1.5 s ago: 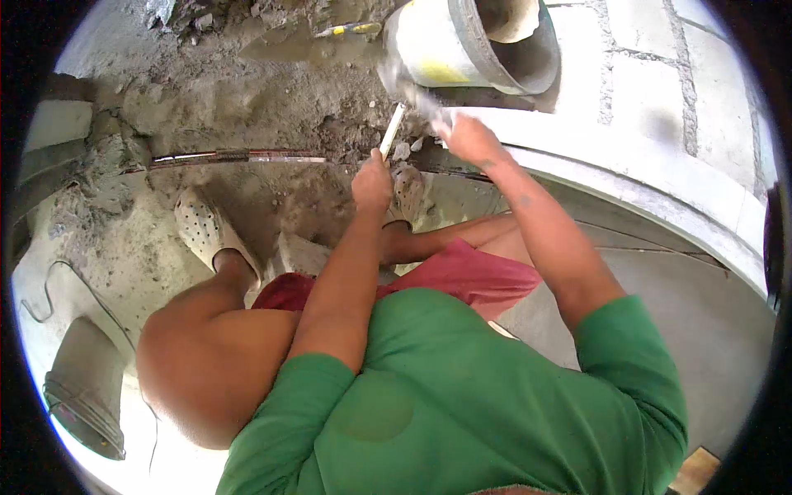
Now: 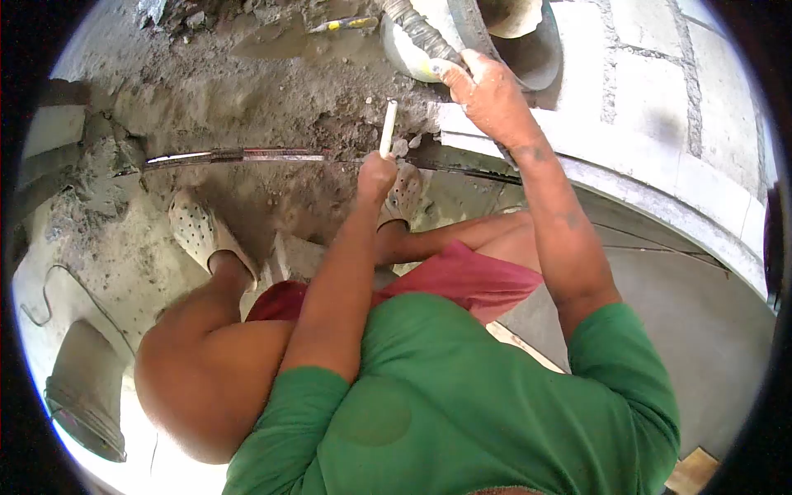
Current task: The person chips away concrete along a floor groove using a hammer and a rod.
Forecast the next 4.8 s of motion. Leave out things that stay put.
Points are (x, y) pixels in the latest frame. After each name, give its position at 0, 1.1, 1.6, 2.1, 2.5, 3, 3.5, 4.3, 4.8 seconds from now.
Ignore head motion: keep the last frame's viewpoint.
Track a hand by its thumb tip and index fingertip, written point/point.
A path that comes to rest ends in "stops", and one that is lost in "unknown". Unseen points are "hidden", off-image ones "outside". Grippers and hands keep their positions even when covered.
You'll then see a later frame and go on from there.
claw hammer with wrapped handle: (436, 47) (440, 99) (459, 35) (433, 85) (441, 46) (449, 105) (485, 89) (546, 168) (511, 145)
brush with pale handle: (386, 140) (395, 154) (393, 134) (397, 134) (393, 135) (405, 161) (391, 151) (328, 132) (405, 157)
left hand: (391, 156)/(383, 163) (398, 173)/(387, 179) (394, 151)/(383, 157) (405, 152)/(405, 165) (393, 145)/(395, 164) (407, 172)/(394, 182) (391, 163)/(376, 184) (332, 148)/(317, 165) (408, 160)/(408, 180)
right hand: (437, 70)/(456, 68) (454, 119)/(469, 119) (453, 48)/(468, 49) (442, 103)/(458, 105) (448, 68)/(464, 68) (464, 130)/(480, 131) (493, 118)/(504, 123) (558, 197)/(558, 185) (516, 175)/(519, 173)

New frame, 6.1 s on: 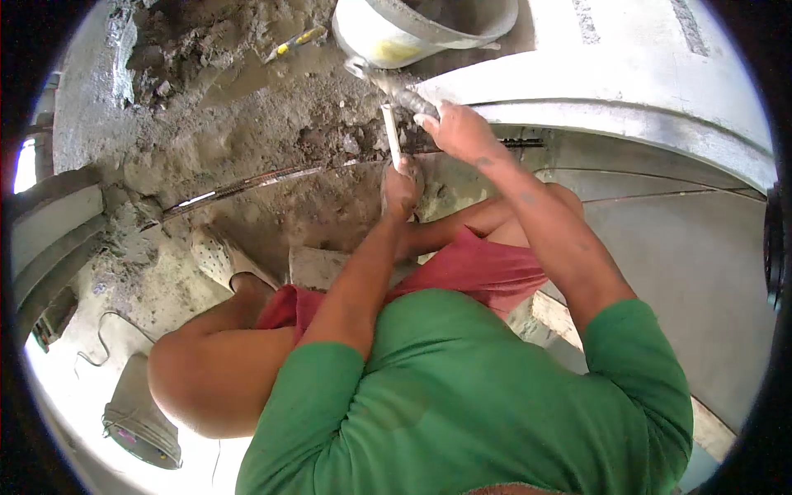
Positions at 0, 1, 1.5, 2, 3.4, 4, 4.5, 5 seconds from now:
claw hammer with wrapped handle: (411, 100) (394, 103) (403, 111) (368, 49) (355, 64) (371, 61) (330, 163) (302, 216)
brush with pale handle: (395, 146) (313, 173) (292, 145) (292, 133) (285, 116) (285, 127) (216, 139) (69, 168)
left hand: (405, 159)/(407, 172) (318, 190)/(305, 200) (293, 155)/(285, 176) (294, 148)/(283, 159) (284, 130)/(274, 137) (285, 141)/(277, 161) (220, 162)/(222, 176) (82, 189)/(106, 200)
right hand: (422, 120)/(442, 109) (413, 146)/(430, 139) (419, 135)/(428, 154) (382, 64)/(382, 68) (354, 64)/(363, 89) (376, 67)/(378, 88) (331, 173)/(342, 188) (389, 134)/(406, 136)

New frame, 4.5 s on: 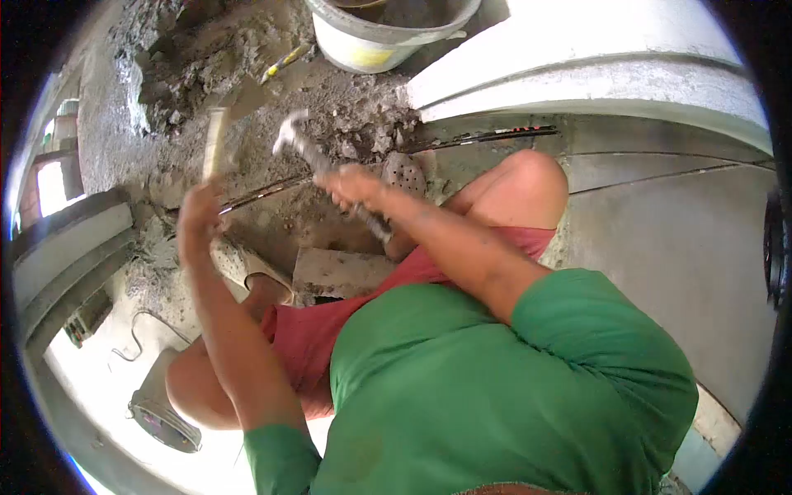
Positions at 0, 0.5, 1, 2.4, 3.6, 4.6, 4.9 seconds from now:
claw hammer with wrapped handle: (324, 170) (307, 220) stops
brush with pale handle: (213, 161) (88, 205) (41, 341) hidden (64, 335) (51, 324) (48, 334)
left hand: (217, 180)/(222, 191) (97, 217)/(116, 221) (55, 356)/(66, 328) (49, 350)/(65, 322) (61, 342)/(71, 308) (51, 335)/(66, 306) (52, 345)/(66, 312)
right hand: (314, 180)/(329, 193) (383, 136)/(402, 136) (351, 137)/(369, 134) (190, 56)/(194, 63) (312, 172)/(330, 141) (184, 77)/(195, 70) (128, 92)/(135, 89)

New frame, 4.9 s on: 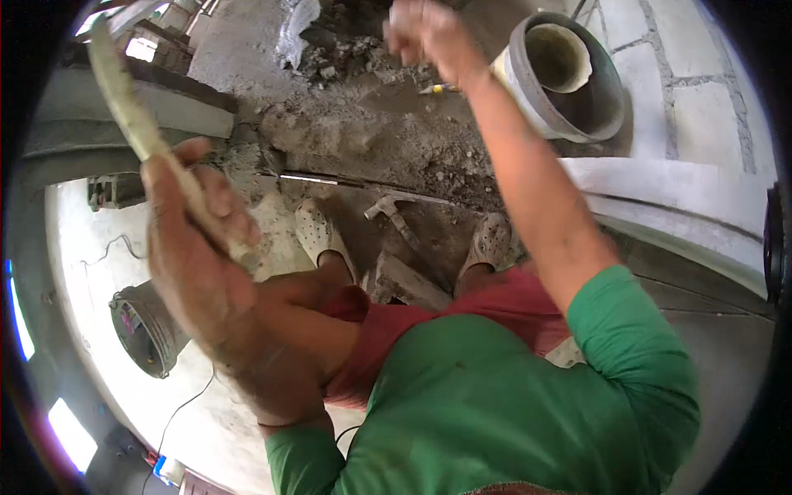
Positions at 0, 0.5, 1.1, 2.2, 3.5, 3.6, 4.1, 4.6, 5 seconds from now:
claw hammer with wrapped handle: (405, 231) (409, 229) (398, 190) (418, 171) (452, 109) (450, 110) (435, 94) (412, 133) (443, 100)
brush with pale handle: (155, 151) (203, 147) (226, 109) (158, 169) (344, 125) (341, 123) (346, 110) (283, 87) (362, 125)
left hand: (154, 167)/(207, 150) (200, 154)/(231, 136) (209, 129)/(250, 121) (144, 162)/(194, 139) (339, 134)/(335, 138) (336, 136)/(332, 140) (341, 131)/(335, 131) (271, 100)/(263, 117) (355, 139)/(347, 142)
right hand: (394, 27)/(388, 28) (420, 246)/(434, 243) (401, 204)/(412, 206) (416, 185)/(425, 191) (441, 123)/(446, 127) (441, 127)/(449, 131) (429, 96)/(433, 104) (410, 141)/(422, 137) (439, 102)/(440, 111)

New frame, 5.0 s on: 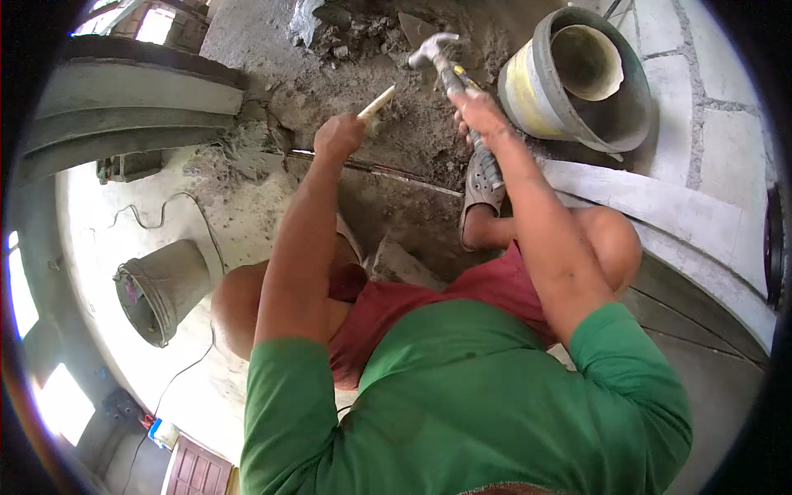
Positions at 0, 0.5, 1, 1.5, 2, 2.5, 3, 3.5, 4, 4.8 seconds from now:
claw hammer with wrapped handle: (455, 90) (430, 102) (428, 97) (460, 57) (492, 46) (505, 45) (467, 57) (445, 125) (466, 92) (493, 64)
brush with pale handle: (369, 110) (367, 107) (361, 115) (362, 114) (362, 114) (362, 113) (362, 112) (366, 138) (375, 118) (393, 98)
left hand: (361, 125)/(353, 127) (356, 114)/(354, 115) (350, 127)/(347, 127) (349, 125)/(346, 125) (349, 125)/(346, 126) (349, 124)/(344, 124) (350, 121)/(345, 122) (355, 153)/(351, 152) (370, 131)/(361, 135) (384, 101)/(380, 101)
right hand: (451, 93)/(452, 103) (427, 105)/(440, 106) (424, 104)/(439, 103) (450, 49)/(459, 61) outside/(486, 19) outside/(486, 15) (459, 60)/(464, 60) (441, 126)/(454, 127) (459, 90)/(461, 95) (478, 64)/(480, 72)

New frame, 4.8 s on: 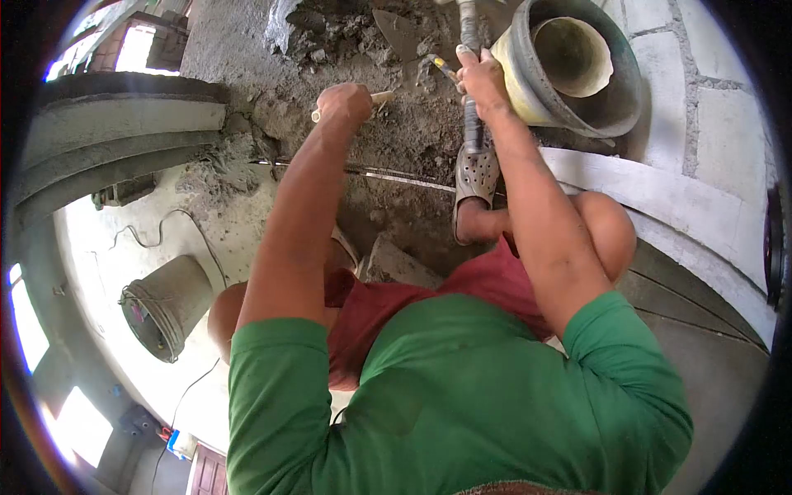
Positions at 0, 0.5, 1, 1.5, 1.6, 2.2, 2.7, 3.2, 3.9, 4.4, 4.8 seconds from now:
claw hammer with wrapped handle: (470, 56) (462, 70) (434, 93) (429, 13) (408, 10) (418, 31) (413, 24) (380, 106) (401, 93) (400, 109) (421, 23)
brush with pale handle: (371, 100) (370, 103) (316, 111) (320, 99) (321, 99) (321, 83) (324, 109) (326, 117) stops
left hand: (362, 104)/(359, 104) (359, 109)/(358, 107) (310, 127)/(301, 128) (314, 107)/(306, 114) (311, 111)/(309, 112) (316, 98)/(308, 106) (314, 124)/(310, 125) (318, 133)/(314, 136) (315, 130)/(313, 130) stops
right hand: (454, 58)/(458, 65) (451, 69)/(455, 78) (425, 98)/(428, 102) outside outside (404, 36)/(412, 31) (390, 21)/(399, 19) (380, 117)/(395, 105) (394, 94)/(406, 107) (391, 112)/(405, 116) outside/(410, 9)

